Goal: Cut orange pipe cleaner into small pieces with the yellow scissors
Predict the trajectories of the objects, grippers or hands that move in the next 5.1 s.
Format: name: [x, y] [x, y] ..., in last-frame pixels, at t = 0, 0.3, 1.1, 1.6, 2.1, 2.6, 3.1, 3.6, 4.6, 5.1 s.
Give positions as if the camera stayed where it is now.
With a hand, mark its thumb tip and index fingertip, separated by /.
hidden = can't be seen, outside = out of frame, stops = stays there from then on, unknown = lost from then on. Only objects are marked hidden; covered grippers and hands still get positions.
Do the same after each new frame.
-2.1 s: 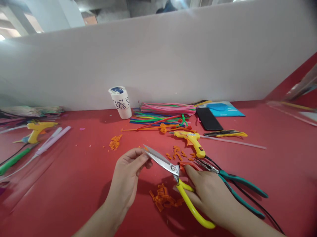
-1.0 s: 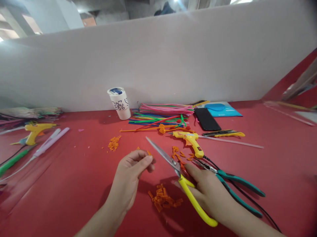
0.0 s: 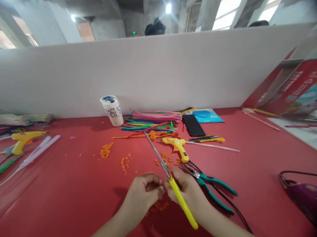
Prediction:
yellow-handled scissors: [170, 178] [169, 178] [171, 171] [162, 175] [163, 181] [162, 182] [163, 182] [163, 182] [166, 169] [164, 176]
short orange pipe cleaner piece: [163, 186] [152, 172] [138, 159] [134, 158] [134, 158] [134, 159] [134, 159] [134, 158] [157, 177] [140, 160]
left hand: [165, 190]/[164, 191] [154, 176]/[152, 177] [139, 160]/[139, 163] [136, 161]/[135, 163] [135, 161]/[135, 161] [135, 161]/[136, 162] [135, 161]/[136, 162] [135, 161]/[136, 162] [159, 180]/[159, 181] [141, 163]/[140, 164]
right hand: [168, 189]/[172, 187] [166, 185]/[177, 186] [171, 173]/[174, 173] [163, 180]/[169, 179] [161, 186]/[168, 182] [162, 187]/[170, 184] [163, 187]/[169, 182] [166, 187]/[171, 184] [157, 179]/[163, 180] [161, 184]/[172, 182]

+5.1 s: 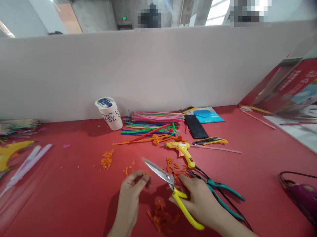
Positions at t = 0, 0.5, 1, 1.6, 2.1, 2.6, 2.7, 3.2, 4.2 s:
yellow-handled scissors: [173, 187] [171, 191] [170, 193] [169, 194] [169, 193] [169, 194] [169, 194] [169, 193] [179, 177]
short orange pipe cleaner piece: [147, 172] [141, 170] [141, 170] [140, 171] [140, 171] [139, 171] [139, 171] [139, 170] [168, 195]
left hand: [149, 177]/[147, 177] [142, 174]/[143, 175] [142, 174]/[143, 176] [141, 175]/[141, 176] [141, 176]/[142, 176] [140, 175]/[141, 175] [140, 175]/[142, 175] [140, 175]/[142, 176] [168, 197]/[169, 203]
right hand: [171, 197]/[182, 193] [171, 198]/[180, 194] [170, 200]/[176, 192] [170, 200]/[176, 192] [169, 199]/[176, 192] [171, 197]/[178, 192] [172, 197]/[178, 193] [172, 198]/[177, 193] [170, 188]/[170, 192]

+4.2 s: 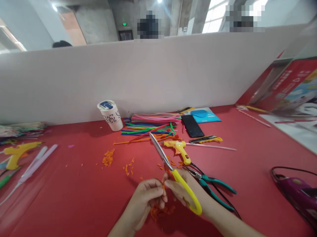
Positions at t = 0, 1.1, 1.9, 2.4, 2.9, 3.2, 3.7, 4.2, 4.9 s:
yellow-handled scissors: [173, 171] [181, 162] [170, 177] [168, 180] [166, 187] [166, 188] [166, 188] [166, 188] [166, 185]
short orange pipe cleaner piece: hidden hidden [162, 185] [146, 171] [138, 166] stops
left hand: [163, 189]/[164, 194] [147, 194]/[154, 194] [163, 188]/[162, 190] [149, 173]/[148, 175] [140, 169]/[141, 171] stops
right hand: [164, 180]/[166, 185] [177, 168]/[182, 172] [162, 187]/[168, 188] [166, 189]/[175, 187] [168, 191]/[173, 186] [169, 192]/[173, 184] [168, 192]/[172, 185] [168, 192]/[173, 185] [169, 189]/[174, 188]

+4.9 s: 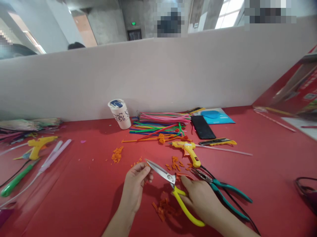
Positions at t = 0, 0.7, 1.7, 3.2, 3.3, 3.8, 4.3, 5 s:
yellow-handled scissors: [174, 186] [178, 179] [174, 189] [178, 180] [183, 176] [182, 176] [180, 180] [175, 191]
short orange pipe cleaner piece: [148, 164] [173, 188] [147, 164] [159, 173] [166, 180] [174, 187] [163, 177] [148, 166]
left hand: [151, 167]/[151, 170] [175, 191]/[174, 191] [148, 167]/[149, 170] [160, 175]/[161, 180] [168, 181]/[167, 187] [174, 187]/[173, 190] [163, 179]/[162, 180] [149, 170]/[148, 170]
right hand: [177, 190]/[182, 189] [173, 187]/[181, 190] [174, 193]/[179, 187] [172, 185]/[179, 189] [173, 183]/[176, 185] [175, 187]/[180, 190] [174, 188]/[185, 189] [175, 197]/[178, 183]

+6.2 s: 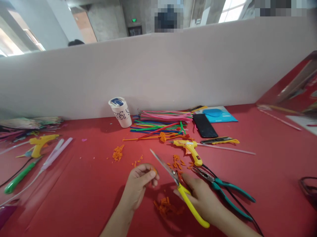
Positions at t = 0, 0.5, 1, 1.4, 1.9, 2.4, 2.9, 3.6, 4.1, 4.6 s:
yellow-handled scissors: [179, 185] [185, 177] [183, 176] [177, 182] [183, 182] [181, 180] [174, 187] [173, 187] [173, 187] [182, 177]
short orange pipe cleaner piece: [154, 170] [176, 194] [172, 185] [157, 168] [174, 186] [172, 184] [148, 162] [146, 162] [146, 162] [159, 173]
left hand: [156, 172]/[154, 173] [176, 194]/[175, 195] [173, 187]/[172, 190] [158, 170]/[157, 172] [172, 188]/[173, 190] [171, 185]/[171, 187] [148, 166]/[149, 168] [148, 166]/[150, 167] [148, 166]/[149, 169] [158, 174]/[159, 182]

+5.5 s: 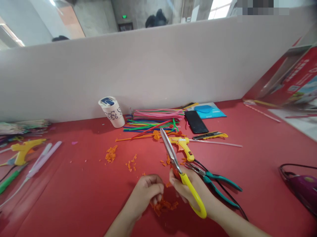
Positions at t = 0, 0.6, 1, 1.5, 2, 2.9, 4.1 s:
yellow-handled scissors: [181, 173] [182, 168] [170, 182] [167, 184] [167, 184] [169, 180] [191, 151]
short orange pipe cleaner piece: [166, 186] [164, 179] [144, 164] [139, 162] [139, 162] [145, 164] hidden
left hand: [164, 182]/[161, 193] [165, 182]/[162, 184] [144, 167]/[144, 167] [139, 166]/[140, 164] [139, 165]/[140, 165] [146, 168]/[146, 169] [139, 164]/[141, 162]
right hand: [170, 181]/[173, 184] [170, 177]/[173, 179] [169, 188]/[175, 183] [168, 188]/[173, 185] [169, 188]/[174, 184] [167, 183]/[176, 186] [188, 157]/[191, 160]

